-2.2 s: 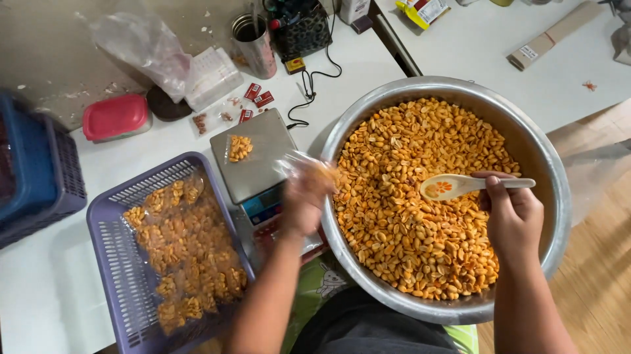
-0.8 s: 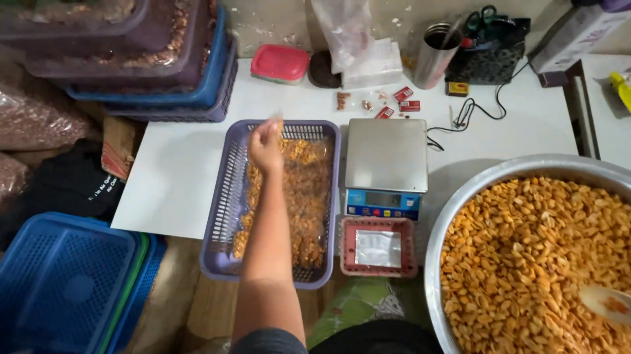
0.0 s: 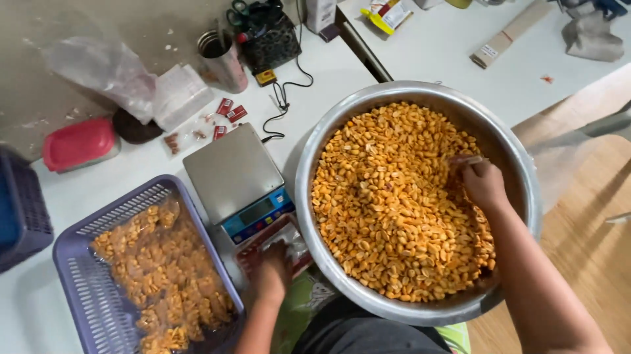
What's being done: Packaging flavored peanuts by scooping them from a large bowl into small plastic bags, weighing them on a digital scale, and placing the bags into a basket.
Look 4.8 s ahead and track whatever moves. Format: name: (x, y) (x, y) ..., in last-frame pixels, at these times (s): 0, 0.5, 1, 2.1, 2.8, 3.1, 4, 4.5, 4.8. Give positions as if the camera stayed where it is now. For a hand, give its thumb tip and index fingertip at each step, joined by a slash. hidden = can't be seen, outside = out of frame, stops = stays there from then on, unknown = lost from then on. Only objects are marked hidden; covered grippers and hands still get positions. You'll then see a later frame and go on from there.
white plastic spoon: (469, 162) (441, 178) (406, 191) (438, 180) (426, 181) (414, 188) (444, 184) (450, 181) (432, 187)
small clear peanut bag: (286, 242) (293, 241) (350, 228) (234, 183) (231, 181) (231, 181) (231, 181) (238, 182) (350, 227)
small clear peanut bag: hidden hidden hidden hidden (258, 224) (298, 221) (258, 163) (211, 166) (211, 166)
left hand: (286, 254)/(288, 244) (291, 224)/(295, 227) (356, 231)/(360, 236) (248, 184)/(239, 168) (260, 231)/(267, 221) (305, 218)/(313, 216) (267, 162)/(272, 161) (229, 180)/(229, 175) (362, 240)/(366, 216)
right hand: (468, 166)/(452, 164) (459, 169)/(444, 171) (422, 180)/(412, 184) (447, 175)/(441, 183) (444, 169)/(436, 175) (434, 178)/(424, 184) (457, 180)/(446, 175) (472, 174)/(456, 172) (454, 179)/(438, 177)

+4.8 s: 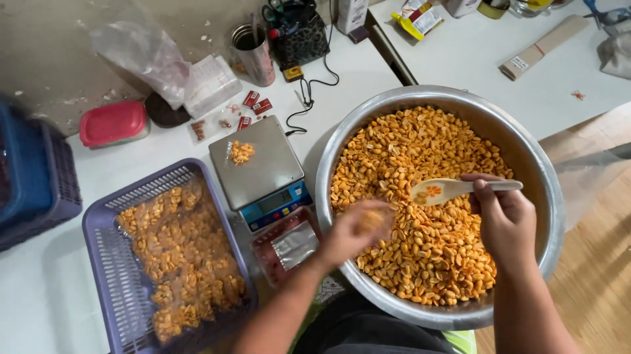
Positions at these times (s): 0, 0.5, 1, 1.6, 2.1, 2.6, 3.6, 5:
white plastic spoon: (457, 188) (445, 186) (461, 186) (464, 190) (454, 194) (469, 193) (479, 117) (437, 188)
small clear peanut bag: (372, 220) (387, 226) (258, 182) (241, 172) (241, 172) (241, 172) hidden hidden
small clear peanut bag: (241, 152) (241, 152) (241, 152) (328, 185) (381, 238) (269, 166) hidden hidden
small clear peanut bag: hidden hidden hidden hidden hidden hidden (299, 237) (395, 221)
left hand: (382, 234)/(388, 210) (397, 244)/(394, 204) (271, 184)/(274, 173) (312, 182)/(337, 177) (386, 236)/(398, 227) (265, 167)/(259, 158) (296, 221)/(293, 230) (400, 238)/(400, 219)
right hand: (481, 181)/(464, 178) (466, 178)/(452, 178) (484, 187)/(474, 178) (484, 183)/(469, 182) (476, 191)/(463, 186) (490, 187)/(479, 184) (479, 125)/(481, 122) (459, 179)/(446, 178)

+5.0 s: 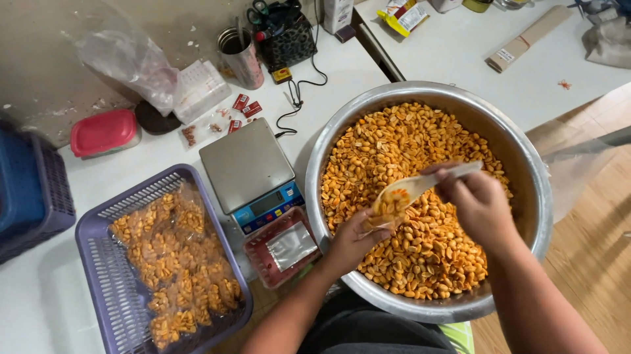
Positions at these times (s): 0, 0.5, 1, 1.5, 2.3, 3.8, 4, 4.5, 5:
white plastic spoon: (422, 184) (505, 198) (468, 193) (444, 190) (423, 177) (493, 199) (472, 195) (448, 188) (390, 206)
small clear peanut bag: (382, 218) (253, 171) (243, 179) (243, 179) (243, 179) hidden hidden hidden hidden
small clear peanut bag: hidden hidden (290, 245) (314, 216) (375, 219) (242, 154) stops
small clear peanut bag: hidden hidden hidden hidden hidden hidden (291, 240) (295, 215) (372, 219)
left hand: (389, 235)/(388, 216) (255, 166)/(256, 162) (284, 244)/(283, 245) (321, 216)/(329, 210) (385, 231)/(385, 211) (256, 213)/(253, 210) (285, 237)/(289, 231) (301, 217)/(313, 215) (372, 232)/(368, 218)
right hand: (442, 174)/(430, 174) (525, 194)/(516, 194) (487, 185)/(470, 186) (464, 184)/(453, 183) (445, 165)/(426, 168) (504, 207)/(489, 193) (480, 186)/(476, 188) (466, 181)/(451, 181) (410, 203)/(392, 199)

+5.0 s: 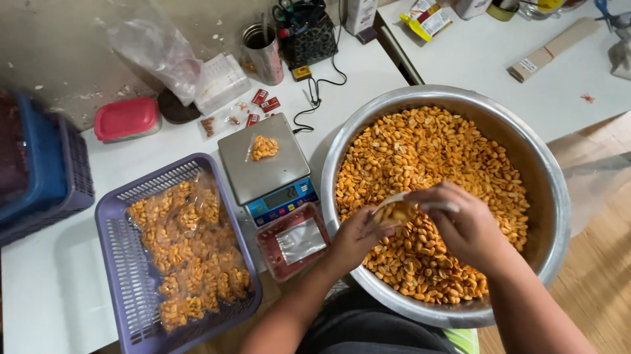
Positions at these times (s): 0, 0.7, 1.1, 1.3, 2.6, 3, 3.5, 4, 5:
white plastic spoon: (410, 205) (499, 178) (508, 183) (512, 186) (514, 187) (516, 190) (512, 191) (473, 202) (491, 193)
small clear peanut bag: (263, 148) (263, 148) (358, 187) (379, 212) (252, 146) (252, 146) (252, 146) (252, 146) (344, 197)
small clear peanut bag: (388, 217) (260, 167) (259, 168) (259, 168) (287, 177) (350, 205) (365, 225) (263, 152) (254, 165)
left hand: (388, 230)/(384, 216) (283, 162)/(267, 140) (342, 180)/(347, 173) (367, 204)/(374, 201) (279, 179)/(277, 177) (346, 198)/(351, 183) (354, 201)/(367, 206) (284, 146)/(270, 130) (341, 199)/(347, 197)
right hand: (431, 203)/(412, 197) (535, 182)/(520, 174) (553, 184)/(534, 179) (553, 187)/(533, 182) (547, 186)/(537, 183) (563, 187)/(539, 187) (556, 188)/(534, 188) (488, 198)/(475, 197) (516, 186)/(502, 184)

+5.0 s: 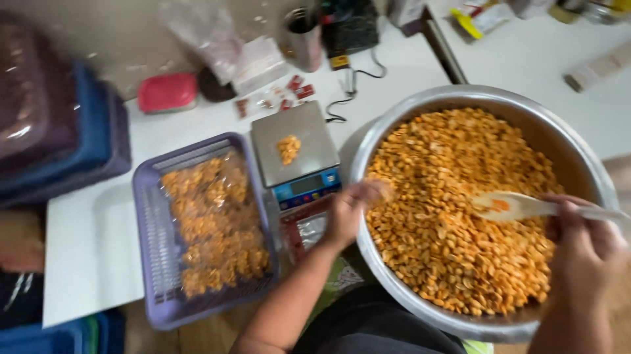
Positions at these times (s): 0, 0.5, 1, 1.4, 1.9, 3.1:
white plastic spoon: (534, 207) (532, 194) (530, 182) (488, 158) (512, 177) (498, 144)
small clear peanut bag: (376, 192) (272, 154) hidden hidden hidden hidden
small clear peanut bag: (288, 149) (258, 163) hidden hidden hidden hidden
small clear peanut bag: hidden hidden hidden (323, 230) (324, 205) (424, 211)
left hand: (372, 194)/(378, 192) (267, 148)/(243, 142) (232, 186)/(214, 175) (321, 234)/(319, 229) (317, 207)/(320, 203) (421, 216)/(430, 202)

